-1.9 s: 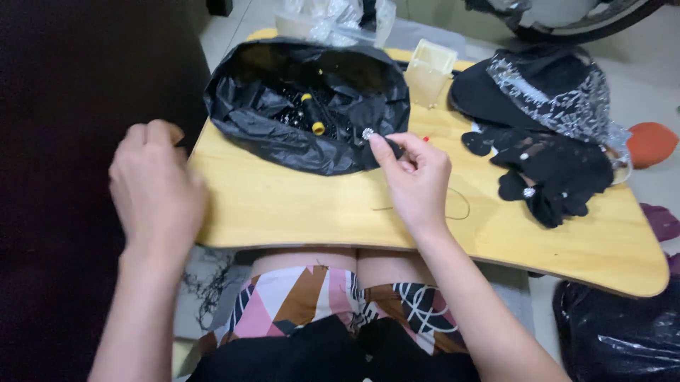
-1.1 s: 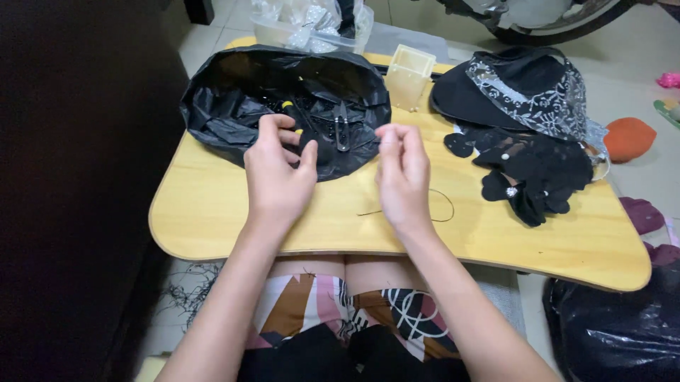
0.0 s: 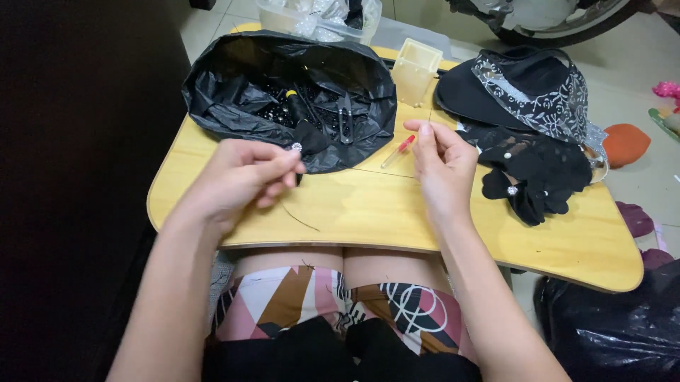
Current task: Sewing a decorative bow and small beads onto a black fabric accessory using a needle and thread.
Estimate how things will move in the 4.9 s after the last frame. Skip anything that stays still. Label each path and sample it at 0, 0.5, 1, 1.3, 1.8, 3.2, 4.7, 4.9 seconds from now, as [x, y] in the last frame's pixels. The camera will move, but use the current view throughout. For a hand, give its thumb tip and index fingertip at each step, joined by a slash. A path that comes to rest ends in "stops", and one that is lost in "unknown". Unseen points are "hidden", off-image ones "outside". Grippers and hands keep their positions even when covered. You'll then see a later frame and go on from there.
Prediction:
black fabric bow with rhinestone: [299, 146] [299, 146] [299, 146] [300, 140] [295, 141] [273, 150] [199, 155] [199, 155]
needle with black thread: [367, 171] [366, 172] [361, 181] [432, 219] [445, 180] stops
black plastic bag of beads: [290, 100] [290, 100] [290, 100] [290, 100] [290, 100] [290, 100] [316, 103] [322, 104]
black thread snips: [345, 119] [345, 119] [345, 119] [345, 119] [345, 119] [432, 115] [431, 135] [431, 135]
left hand: [296, 152]/[301, 172] [222, 131]/[232, 153] [235, 174]/[231, 186] [304, 145]/[283, 141] [305, 143]/[287, 134] [286, 141]/[269, 142] [262, 103]/[252, 100] [257, 84]/[257, 66]
right hand: [423, 126]/[407, 123] [440, 132]/[435, 129] [481, 134]/[478, 125] [449, 137]/[443, 136] [377, 153]/[374, 139] [408, 143]/[411, 140] [382, 122]/[390, 119] [384, 131]/[410, 113]

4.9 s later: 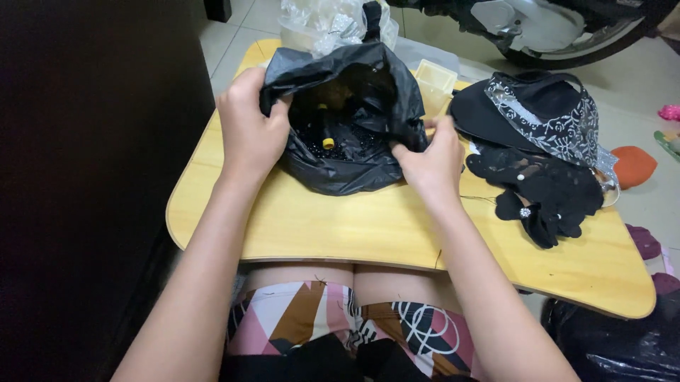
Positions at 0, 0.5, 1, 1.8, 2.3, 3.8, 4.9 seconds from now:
black plastic bag of beads: [343, 119] [338, 116] [331, 120] [325, 116] [331, 130] [334, 120] [352, 128]
black thread spool with yellow ends: [325, 126] [350, 130] [434, 99] hidden hidden hidden hidden
left hand: [281, 97]/[282, 79] [283, 91]/[284, 89] [269, 103]/[228, 49] [297, 180]/[286, 163] [299, 186]/[294, 171] [334, 153]/[321, 124] [328, 161]/[314, 137]
right hand: [399, 146]/[426, 129] [336, 145]/[358, 149] [427, 117]/[435, 109] [308, 177]/[326, 118] [307, 116]/[306, 95] [382, 92]/[382, 91] [369, 154]/[372, 137]

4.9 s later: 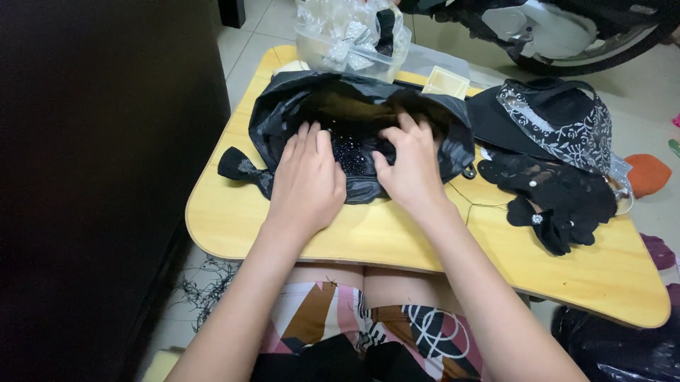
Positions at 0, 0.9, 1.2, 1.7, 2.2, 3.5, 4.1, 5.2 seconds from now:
left hand: [338, 164]/[325, 141] [343, 172]/[351, 169] [347, 140]/[346, 113] [364, 138]/[348, 106] [364, 138]/[348, 105] [349, 135]/[329, 109] [355, 138]/[337, 111] [362, 130]/[359, 123]
right hand: [378, 157]/[381, 141] [380, 132]/[366, 126] [370, 145]/[373, 118] [363, 137]/[366, 116] [364, 137]/[366, 116] [362, 138]/[374, 119] [358, 140]/[365, 119] [408, 143]/[406, 132]

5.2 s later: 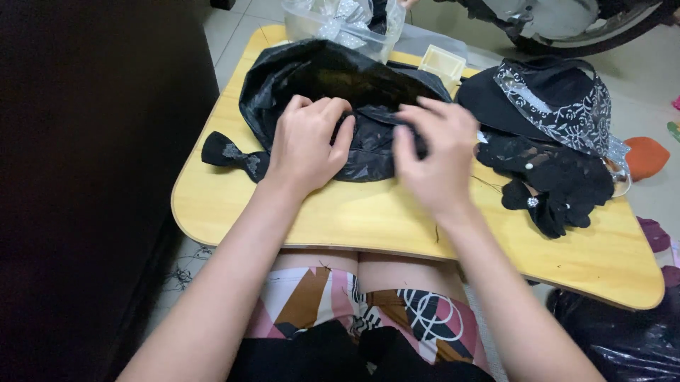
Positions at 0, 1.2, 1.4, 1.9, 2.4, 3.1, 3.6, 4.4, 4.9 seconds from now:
black fabric bow with rhinestone: [236, 157] [236, 157] [236, 157] [236, 157] [236, 157] [240, 161] [249, 131] [362, 185] [370, 193]
needle with black thread: [482, 181] [461, 198] [457, 207] [450, 171] [408, 161] [415, 187] [373, 189] [388, 186] [394, 162]
left hand: [353, 117]/[350, 110] [427, 164]/[429, 168] [441, 148]/[452, 172] [408, 123]/[426, 144] [384, 154]/[385, 180] [231, 181]/[233, 161] [256, 135]/[257, 116] [369, 156]/[362, 144] [373, 172]/[380, 173]
right hand: [401, 131]/[399, 119] [466, 130]/[456, 140] [455, 135]/[448, 150] [448, 141]/[445, 146] [456, 125]/[450, 131] [501, 125]/[495, 124] [426, 151]/[420, 146] [385, 161]/[384, 160] [402, 157]/[393, 158]

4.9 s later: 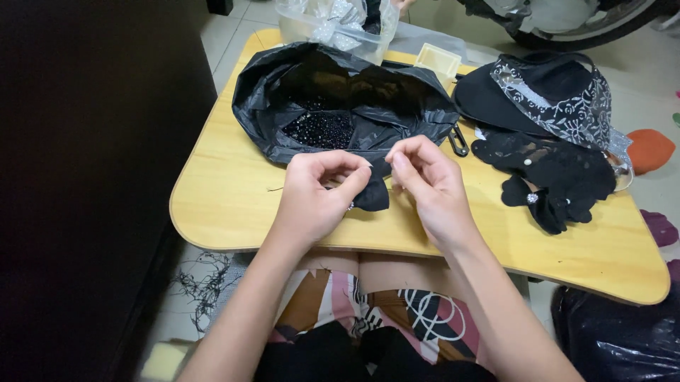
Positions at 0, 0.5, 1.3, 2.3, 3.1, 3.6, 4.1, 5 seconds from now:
black fabric bow with rhinestone: [363, 193] [355, 196] stops
needle with black thread: [384, 162] [373, 170] [369, 171] [368, 170] [368, 170] [369, 172] [370, 174] [366, 166]
right hand: [395, 156]/[385, 158] [375, 157]/[370, 163] [371, 159]/[367, 165] [369, 160]/[366, 164] [371, 161]/[368, 165] [370, 162]/[366, 166] [370, 163]/[366, 168] [370, 166]/[366, 154]

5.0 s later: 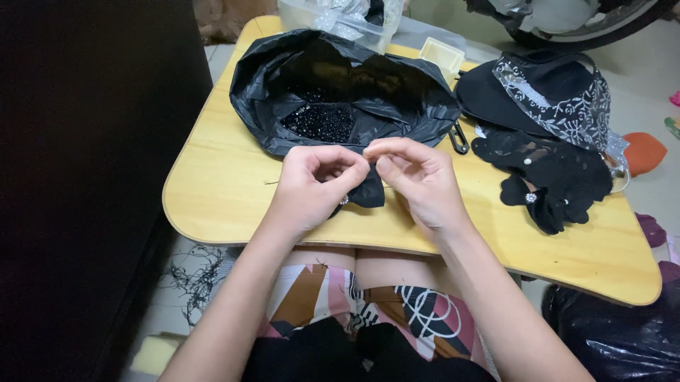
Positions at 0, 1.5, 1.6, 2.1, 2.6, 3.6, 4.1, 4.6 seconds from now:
black fabric bow with rhinestone: [358, 193] [190, 173] stops
needle with black thread: [370, 161] [366, 179] [374, 181] hidden hidden [374, 144] [345, 169] [367, 147]
black plastic bag of beads: [344, 93] [342, 96] [348, 96] [356, 123] [350, 120] [348, 133] stops
left hand: [362, 170]/[370, 169] [312, 161]/[317, 165] [312, 166]/[317, 174] [316, 203]/[326, 189] [294, 155]/[308, 89] [295, 175]/[309, 141] [313, 171]/[319, 153] [313, 174]/[311, 164]
right hand: [374, 162]/[370, 149] [378, 172]/[375, 165] [381, 177]/[379, 172] [386, 210]/[380, 188] [383, 127]/[373, 137] [378, 139]/[371, 140] [351, 158]/[344, 170] [378, 142]/[369, 146]

